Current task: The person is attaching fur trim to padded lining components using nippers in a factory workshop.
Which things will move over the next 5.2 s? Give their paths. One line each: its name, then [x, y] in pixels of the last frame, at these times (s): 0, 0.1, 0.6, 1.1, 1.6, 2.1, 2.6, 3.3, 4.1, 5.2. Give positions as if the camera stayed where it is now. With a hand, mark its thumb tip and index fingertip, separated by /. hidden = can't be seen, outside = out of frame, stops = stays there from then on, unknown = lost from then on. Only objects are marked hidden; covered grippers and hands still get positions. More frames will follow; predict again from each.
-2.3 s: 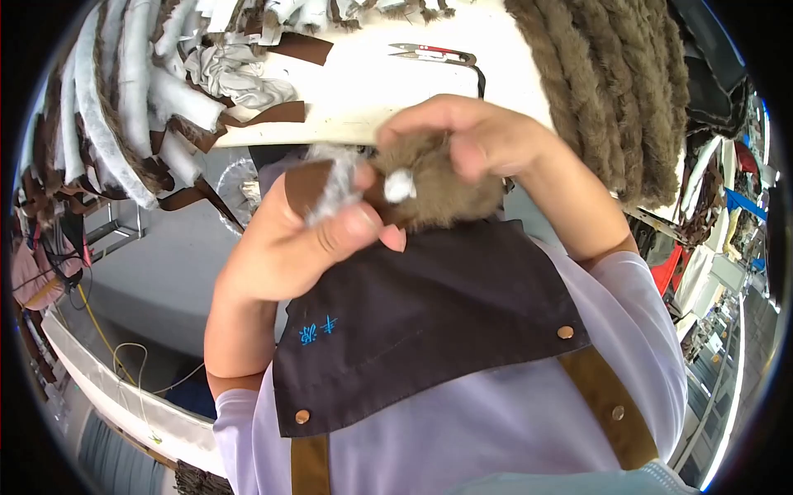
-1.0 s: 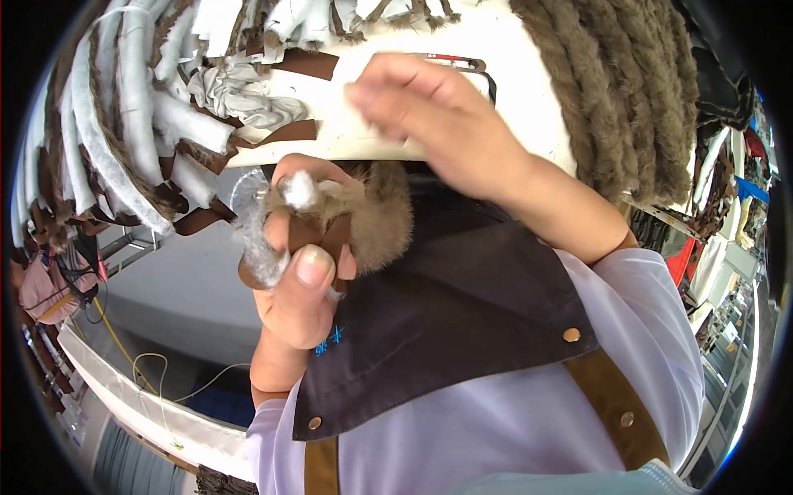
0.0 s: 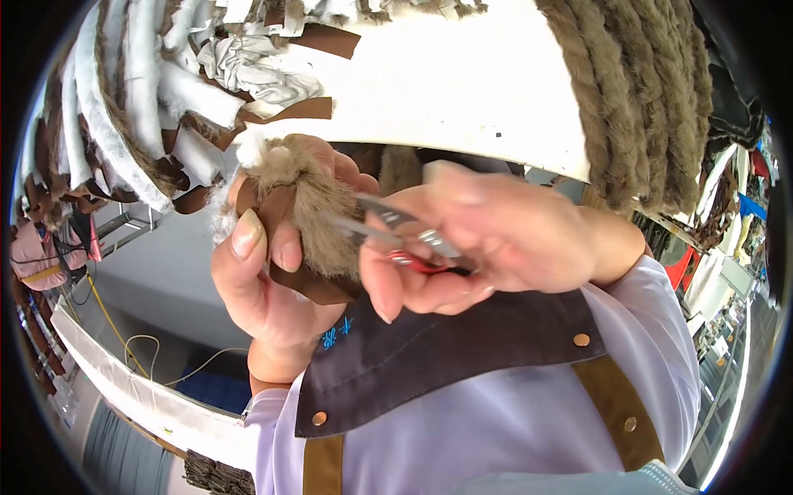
brown fur trim strip: [320, 210] [317, 214] [320, 216] [329, 202] [379, 181] [408, 190] [410, 193] [361, 178] [364, 169] [403, 187]
red and silver thread nippers: [409, 241] [379, 233] [369, 226] [359, 202] [450, 147] [459, 137] [485, 141] [410, 242] [377, 211] [452, 135]
brown fabric ribbon: [283, 229] [281, 224] [286, 222] [304, 214] [339, 233] [282, 216] [272, 243] [329, 243] [345, 236] [280, 258]
left hand: [249, 228]/[284, 261] [223, 238]/[286, 259] [228, 238]/[304, 204] [253, 226]/[324, 151] [281, 205]/[337, 126] [324, 215]/[271, 167] [348, 209]/[346, 203] [284, 238]/[324, 222] [317, 243]/[340, 205] [383, 245]/[359, 224]
right hand: [417, 181]/[405, 307] [384, 164]/[414, 296] [389, 161]/[398, 284] [374, 180]/[392, 259] [388, 228]/[435, 144] [387, 201]/[448, 179] [408, 201]/[466, 176] [454, 215]/[430, 289] [411, 202]/[424, 279] [388, 222]/[421, 176]

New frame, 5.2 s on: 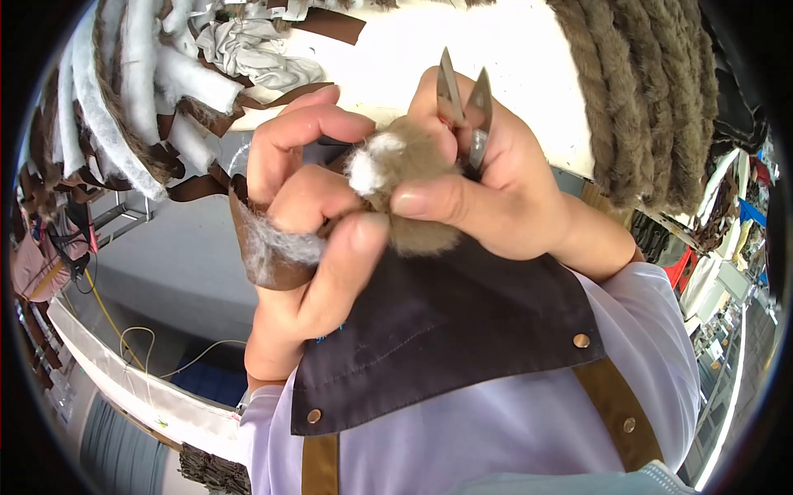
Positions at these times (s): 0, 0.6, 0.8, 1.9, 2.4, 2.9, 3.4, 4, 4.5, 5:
brown fur trim strip: [409, 173] [350, 164] [347, 159] [371, 173] [415, 201] [348, 188] [346, 175] [342, 181] [505, 36] [680, 26]
red and silver thread nippers: [465, 118] [395, 251] [386, 220] [473, 120] [442, 97] [452, 193] [367, 213] [557, 164] [634, 149] [701, 67]
brown fabric ribbon: [275, 247] [333, 232] [339, 237] [336, 244] [343, 238] [347, 254] [341, 258] [315, 249] [195, 199] [227, 204]
left hand: [386, 235]/[360, 212] [291, 218]/[335, 171] [290, 222]/[340, 174] [291, 217]/[352, 123] [306, 180]/[351, 213] [313, 243]/[349, 190] [298, 261]/[353, 169] [250, 249]/[322, 221] [121, 179]/[150, 184] [175, 153]/[206, 175]
right hand: [392, 210]/[428, 162] [423, 213]/[422, 284] [420, 188]/[417, 271] [513, 131]/[452, 168] [411, 168]/[352, 130] [465, 149]/[439, 201] [399, 199]/[423, 274] [447, 188]/[436, 209] [634, 177]/[650, 133] [699, 71]/[712, 67]

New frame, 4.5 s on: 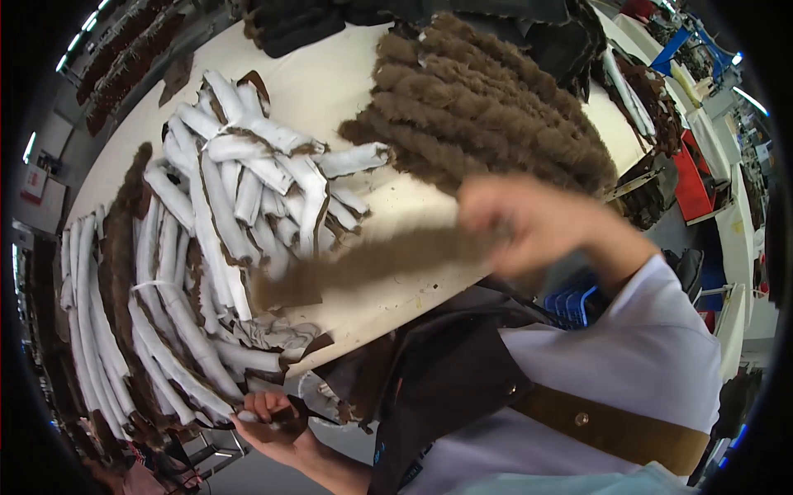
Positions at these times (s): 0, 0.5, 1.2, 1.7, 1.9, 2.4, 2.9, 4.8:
brown fur trim strip: [372, 260] [474, 58] [461, 224] [461, 224] [461, 224] [461, 224] [503, 54] [512, 61]
red and silver thread nippers: [498, 230] [513, 66] [438, 228] [428, 223] [428, 223] hidden hidden hidden
brown fabric ribbon: [283, 418] [318, 421] [338, 413] [365, 395] [357, 395] [363, 374] [377, 369] [377, 369]
left hand: [232, 417]/[251, 417] [259, 398]/[283, 405] [373, 395]/[349, 392] [336, 399]/[352, 397] [338, 448]/[353, 449] [359, 419]/[342, 409] [329, 405]/[316, 400] [372, 378]/[361, 368]
right hand: [489, 267]/[475, 232] [509, 78]/[509, 61] [438, 248]/[430, 230] [396, 356]/[400, 352] [406, 309]/[409, 310] [430, 312]/[423, 285] [584, 89]/[558, 44] [552, 281]/[541, 289]

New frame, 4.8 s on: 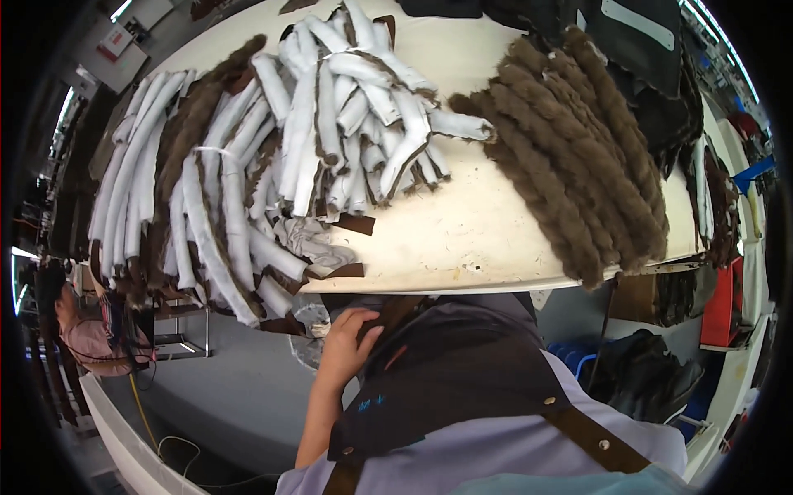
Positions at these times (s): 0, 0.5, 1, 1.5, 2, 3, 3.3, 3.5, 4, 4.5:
red and silver thread nippers: hidden hidden hidden [525, 232] [499, 226] [221, 330] [446, 264] [469, 226] [458, 213] [458, 213]
fur strip with white padded lining and pull ribbon: hidden hidden hidden hidden hidden hidden hidden hidden [246, 125] [162, 94]
left hand: [379, 328]/[373, 315] [432, 352]/[437, 333] [506, 342]/[501, 276] [552, 262]/[542, 238] [503, 220]/[506, 221] [256, 320]/[257, 313] [430, 261]/[436, 253] [447, 235]/[463, 216] [266, 116]/[264, 119] [168, 107]/[181, 96]
right hand: [566, 325]/[554, 329] [560, 337]/[565, 361] [513, 165]/[517, 197] [477, 217]/[498, 252] [561, 270]/[547, 271] [554, 296]/[542, 272] [502, 312]/[498, 313] [508, 279]/[505, 278] [519, 246]/[523, 251] [515, 250]/[519, 254]

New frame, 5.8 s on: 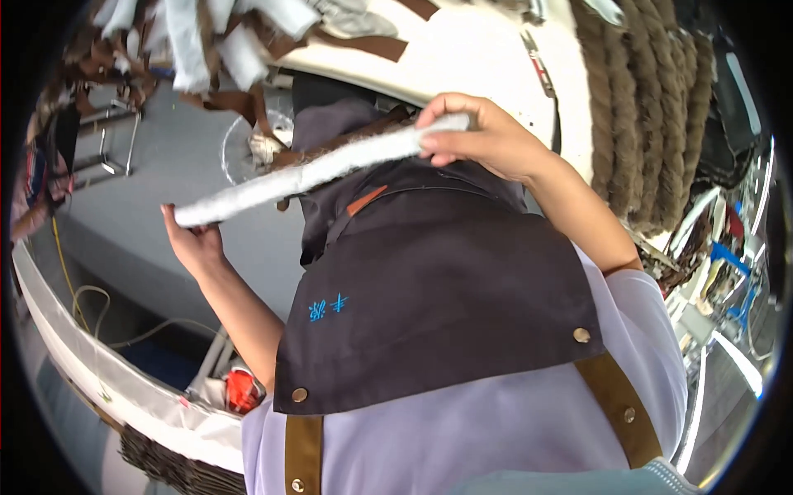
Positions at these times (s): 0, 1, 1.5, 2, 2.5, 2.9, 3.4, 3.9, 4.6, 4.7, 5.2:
fur strip with white padded lining and pull ribbon: [322, 170] [291, 216] [300, 210] [493, 103] [540, 80] [461, 117] [539, 88] [601, 19] [451, 98] [405, 166] [317, 227]
left hand: [165, 203]/[175, 198] [154, 205]/[177, 203] [150, 193]/[170, 187] [380, 212]/[368, 211] [404, 222]/[371, 246] [147, 222]/[161, 212] [426, 172]/[397, 176] [458, 224]/[415, 234] [278, 139]/[278, 101] [244, 144]/[246, 122] [218, 127]/[219, 132]
right hand: [429, 142]/[424, 133] [317, 249]/[352, 265] [363, 251]/[398, 270] [622, 23]/[612, 29] [605, 11]/[603, 12] [625, 39]/[617, 64] [611, 8]/[603, 11] outside [628, 25]/[600, 34] [576, 45]/[506, 70] [243, 232]/[258, 233]

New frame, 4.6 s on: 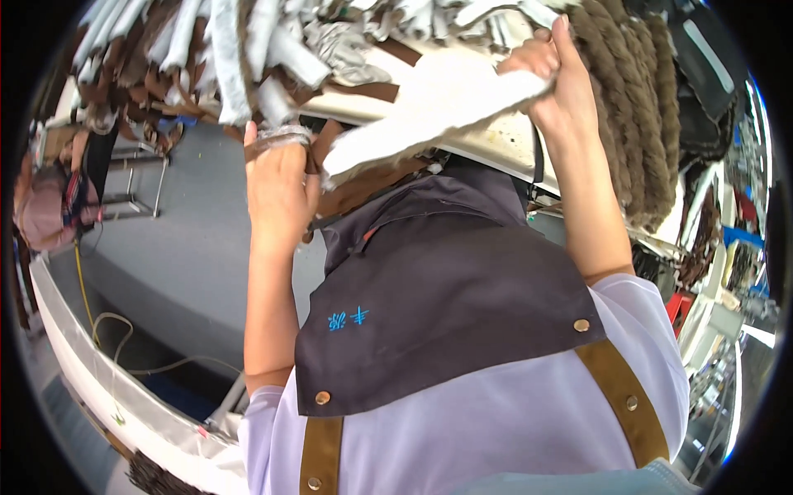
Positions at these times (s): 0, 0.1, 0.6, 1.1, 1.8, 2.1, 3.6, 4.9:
fur strip with white padded lining and pull ribbon: [434, 118] [407, 179] [338, 245] [326, 227] [314, 182] [335, 199] [272, 235] [434, 137]
left hand: [306, 160]/[305, 129] [278, 165]/[280, 147] [249, 161]/[249, 166] [226, 160]/[226, 164] [225, 207]/[203, 195] [285, 187]/[279, 183] [181, 220]/[182, 216] [280, 197]/[271, 185]
right hand: [565, 29]/[542, 43] [515, 56]/[467, 88] [273, 242]/[287, 242] [310, 261]/[331, 263] [326, 214]/[333, 217] [286, 210]/[304, 217] [377, 234]/[363, 209] [583, 101]/[592, 108]

